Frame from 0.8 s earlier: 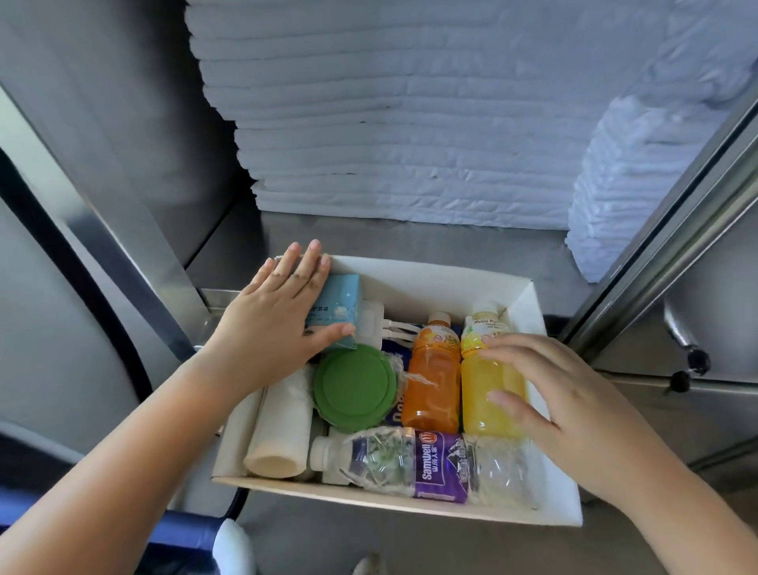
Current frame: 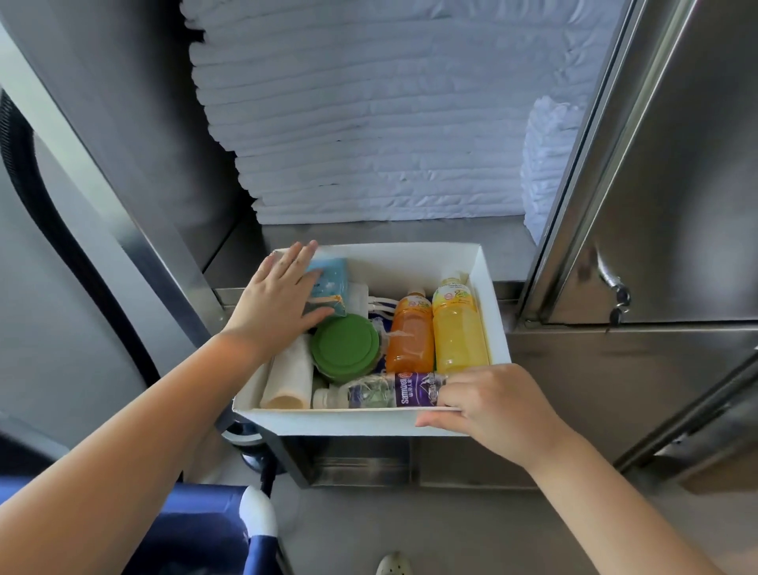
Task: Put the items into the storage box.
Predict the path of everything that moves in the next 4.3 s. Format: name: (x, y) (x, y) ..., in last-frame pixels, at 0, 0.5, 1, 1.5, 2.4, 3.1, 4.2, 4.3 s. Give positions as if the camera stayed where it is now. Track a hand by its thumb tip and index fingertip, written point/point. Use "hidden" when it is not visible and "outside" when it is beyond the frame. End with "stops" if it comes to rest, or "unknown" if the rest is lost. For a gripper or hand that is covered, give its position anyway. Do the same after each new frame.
white storage box: (373, 341) (374, 343) (375, 343) (378, 343) (380, 342) (372, 340) (441, 407) (497, 435)
small light blue carton: (324, 288) (349, 296) (403, 288) (391, 293) (391, 293) (391, 293) (470, 329) (515, 344)
left hand: (332, 307)/(319, 267) (356, 321)/(343, 278) (413, 309)/(401, 271) (360, 331)/(345, 286) (278, 403)/(242, 357) (291, 382)/(277, 386) (329, 331)/(311, 397) (381, 348)/(354, 414)
right hand: (417, 414)/(456, 417) (419, 414)/(451, 413) (421, 417)/(440, 409) (419, 414)/(451, 414) (430, 403)/(510, 352) (450, 403)/(483, 401) (645, 359)/(638, 423) (738, 387)/(724, 462)

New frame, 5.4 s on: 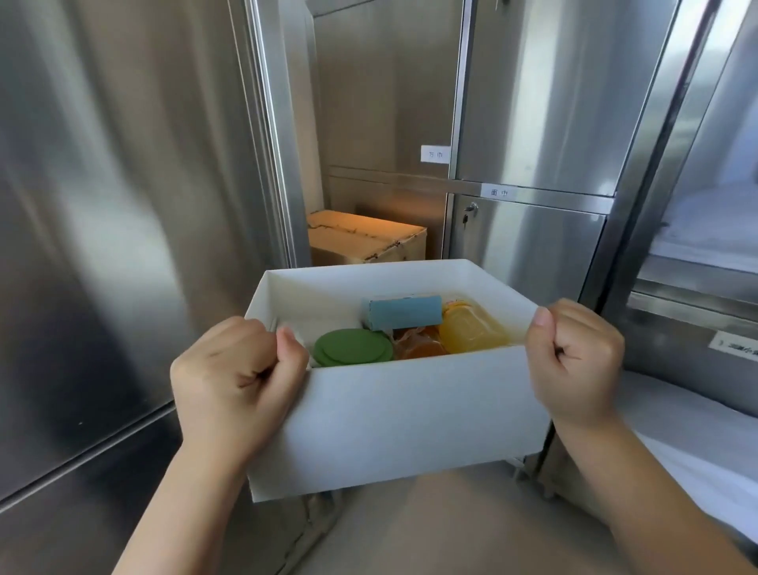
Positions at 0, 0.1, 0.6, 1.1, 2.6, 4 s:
white storage box: (393, 377) (412, 338) (429, 226) (415, 208) (379, 204) (339, 199)
small light blue carton: (404, 313) (422, 291) (428, 210) (400, 203) (359, 200) (323, 196)
left hand: (276, 316)/(258, 385) (320, 287)/(306, 342) (376, 190)/(376, 214) (374, 185)/(376, 209) (374, 213)/(364, 197) (334, 208)/(324, 194)
right hand: (547, 296)/(554, 358) (546, 272)/(555, 325) (505, 189)/(507, 224) (456, 176)/(461, 201) (401, 197)/(395, 191) (358, 193)/(356, 187)

